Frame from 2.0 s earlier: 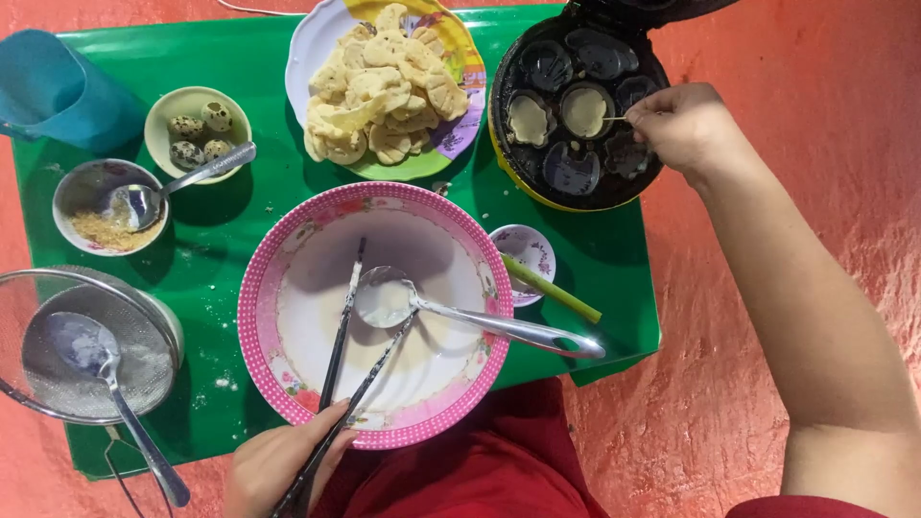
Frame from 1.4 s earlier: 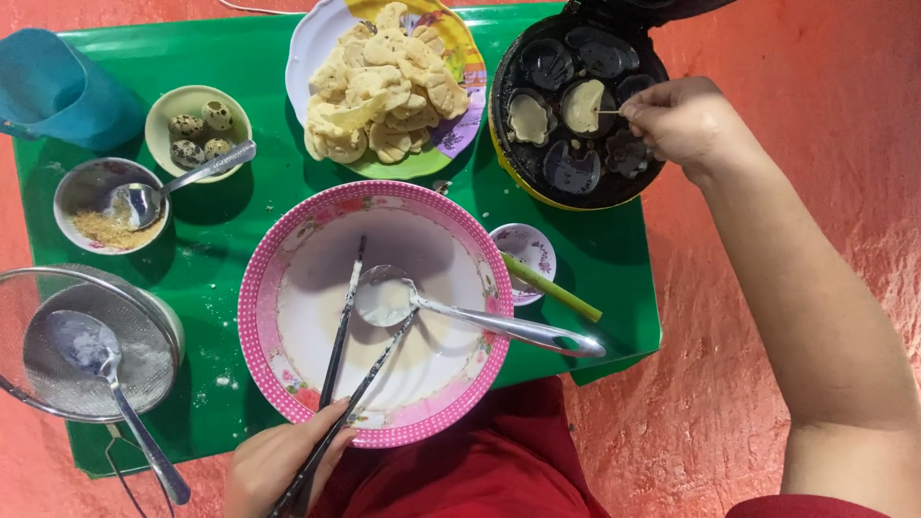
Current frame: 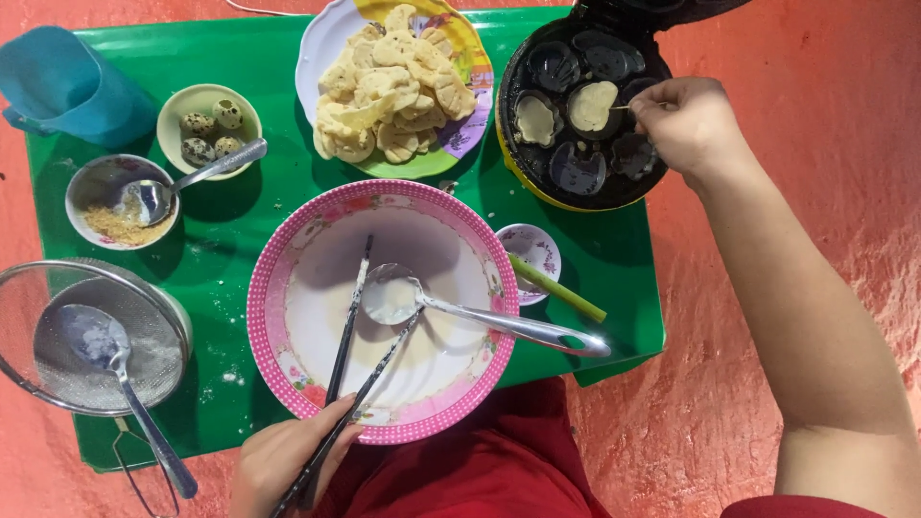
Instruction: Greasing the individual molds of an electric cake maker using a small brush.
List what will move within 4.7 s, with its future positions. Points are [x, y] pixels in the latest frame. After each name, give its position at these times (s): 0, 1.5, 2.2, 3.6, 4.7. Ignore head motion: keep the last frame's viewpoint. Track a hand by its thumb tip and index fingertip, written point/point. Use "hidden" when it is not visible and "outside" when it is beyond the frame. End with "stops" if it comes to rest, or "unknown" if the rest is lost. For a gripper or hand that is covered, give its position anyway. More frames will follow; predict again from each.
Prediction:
wooden toothpick: [619, 108] hidden hidden [563, 123] [556, 108]
small pale yellow cake: [591, 107] hidden [401, 32] hidden hidden
right hand: [638, 104]/[634, 111] [451, 34]/[450, 42] outside [580, 119]/[584, 117] [569, 98]/[574, 122]

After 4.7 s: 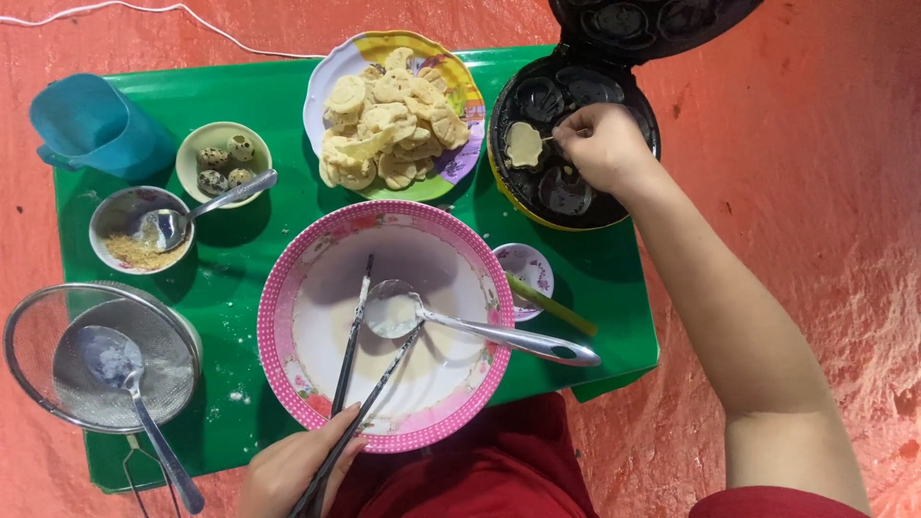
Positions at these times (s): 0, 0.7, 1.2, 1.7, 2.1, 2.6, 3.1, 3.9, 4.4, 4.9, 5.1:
pair of black chopsticks: [351, 397] [352, 397] [353, 398] [352, 398] [351, 398] [352, 398] [354, 402] [351, 404] [350, 401] [343, 407] [333, 405]
wooden toothpick: [547, 138] [538, 134] [524, 137] [521, 144] [516, 145] [523, 106] hidden hidden [550, 35] hidden hidden
small pale yellow cake: [524, 144] [518, 142] [508, 144] [507, 147] [506, 148] [505, 114] hidden hidden hidden hidden hidden
left hand: [364, 441]/[354, 411] [365, 440]/[355, 411] [365, 441]/[355, 412] [363, 442]/[356, 411] [363, 441]/[353, 413] [363, 442]/[353, 412] [366, 441]/[356, 414] [363, 440]/[355, 411] [363, 439]/[357, 409] [356, 441]/[348, 412] [338, 436]/[333, 409]
right hand: [558, 129]/[565, 151] [556, 123]/[554, 136] [536, 126]/[539, 142] [531, 137]/[536, 146] [531, 141]/[535, 152] [528, 103]/[533, 112] [419, 84]/[406, 94] [443, 103]/[457, 114] [525, 86]/[522, 60] [699, 170]/[694, 173] [651, 322]/[636, 282]

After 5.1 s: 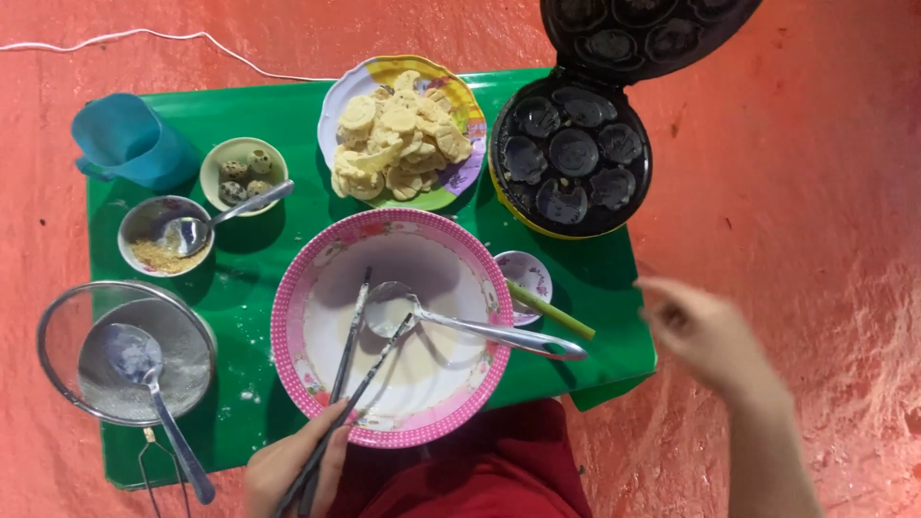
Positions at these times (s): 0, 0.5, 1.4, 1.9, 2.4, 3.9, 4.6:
green stalk brush: [550, 311] [550, 306] [606, 291] [597, 221] [621, 217] [630, 257] [581, 290]
pair of black chopsticks: [343, 400] [318, 407] [323, 418] [327, 415] stops
left hand: [347, 430]/[342, 404] [309, 436]/[311, 394] [315, 445]/[317, 399] stops
right hand: [649, 327]/[635, 288] [564, 336]/[565, 307] [619, 310]/[616, 293] [611, 240]/[604, 224] [638, 221]/[630, 214] [645, 263]/[637, 249] [607, 298]/[594, 283]

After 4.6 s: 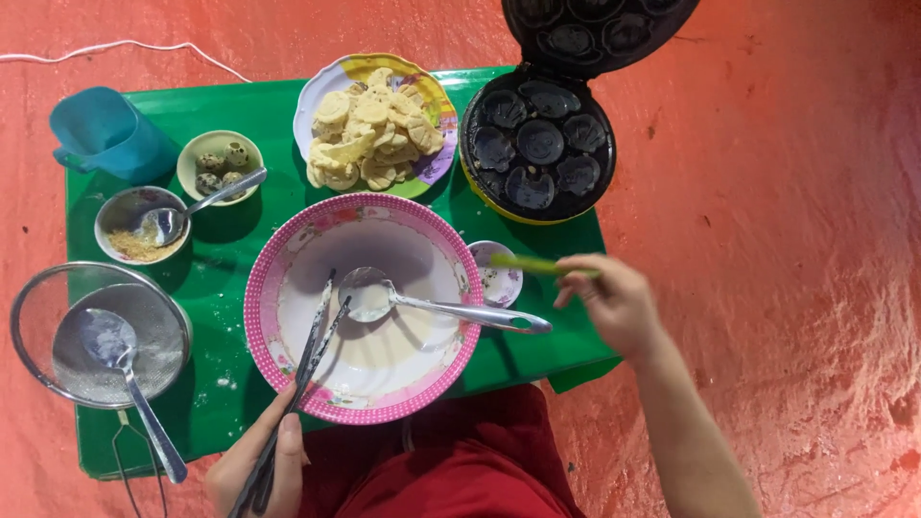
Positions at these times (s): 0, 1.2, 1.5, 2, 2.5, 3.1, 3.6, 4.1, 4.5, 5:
green stalk brush: [541, 266] [532, 155] [519, 150] [529, 166] [530, 302] [545, 203] [521, 126] [529, 108] [533, 111] [512, 127]
right hand: [571, 279]/[559, 265] [549, 151]/[561, 172] [537, 159]/[538, 166] [554, 168]/[573, 195] [555, 320]/[540, 301] [594, 238]/[581, 219] [544, 143]/[536, 133] [564, 108]/[576, 117] [559, 121]/[566, 133] [540, 134]/[557, 147]

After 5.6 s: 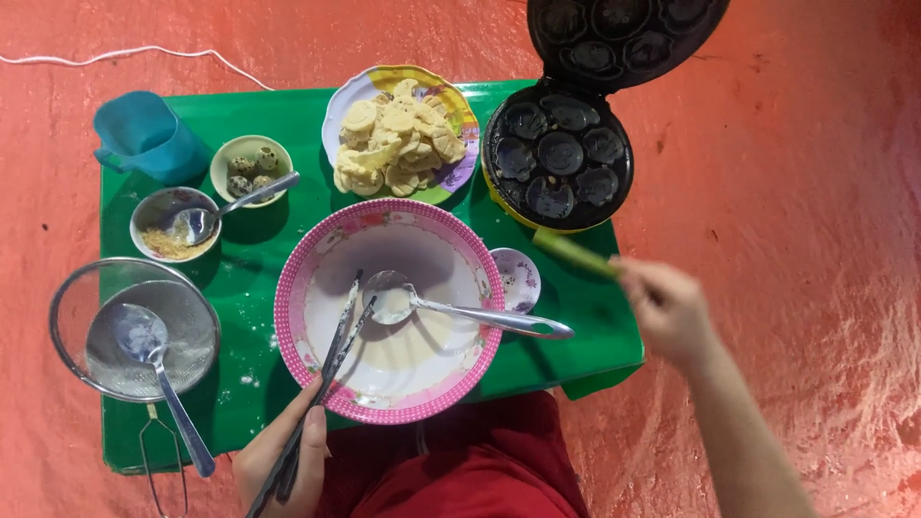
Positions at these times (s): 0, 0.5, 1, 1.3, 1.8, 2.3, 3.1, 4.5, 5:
green stalk brush: [580, 255] [543, 299] [629, 224] [610, 205] [633, 192] [615, 211] [563, 265] [581, 181] [593, 164]
pair of black chopsticks: [321, 390] [325, 393] [326, 386] [326, 380] [323, 375] stops
left hand: [315, 413]/[313, 378] [321, 416]/[317, 380] [320, 414]/[319, 378] [316, 413]/[317, 378] [311, 406]/[314, 375] [307, 397]/[312, 370] [313, 394]/[314, 367] stops
right hand: [625, 280]/[616, 267] [572, 320]/[563, 300] [661, 251]/[655, 237] [635, 227]/[624, 220] [664, 199]/[653, 204] [635, 227]/[643, 258] [603, 283]/[591, 265] [611, 197]/[600, 189] [626, 179]/[622, 201]

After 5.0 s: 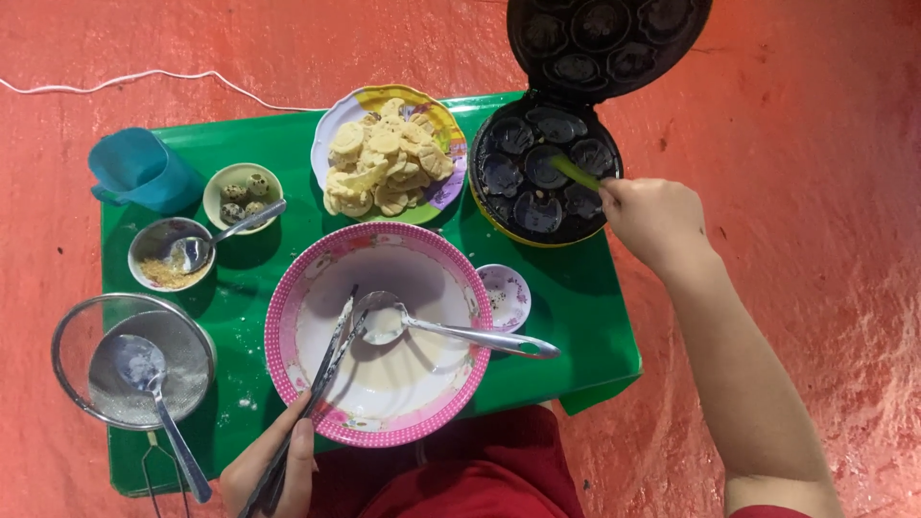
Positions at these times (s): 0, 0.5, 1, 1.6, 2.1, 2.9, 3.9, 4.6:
green stalk brush: [583, 177] [586, 186] [541, 317] [532, 322] [620, 180] [621, 167] [588, 240] [531, 305]
right hand: [617, 191]/[614, 214] [613, 197]/[604, 201] [572, 343]/[563, 319] [564, 350]/[556, 322] [645, 199]/[642, 186] [650, 175]/[640, 197] [640, 260]/[619, 244] [566, 323]/[552, 302]

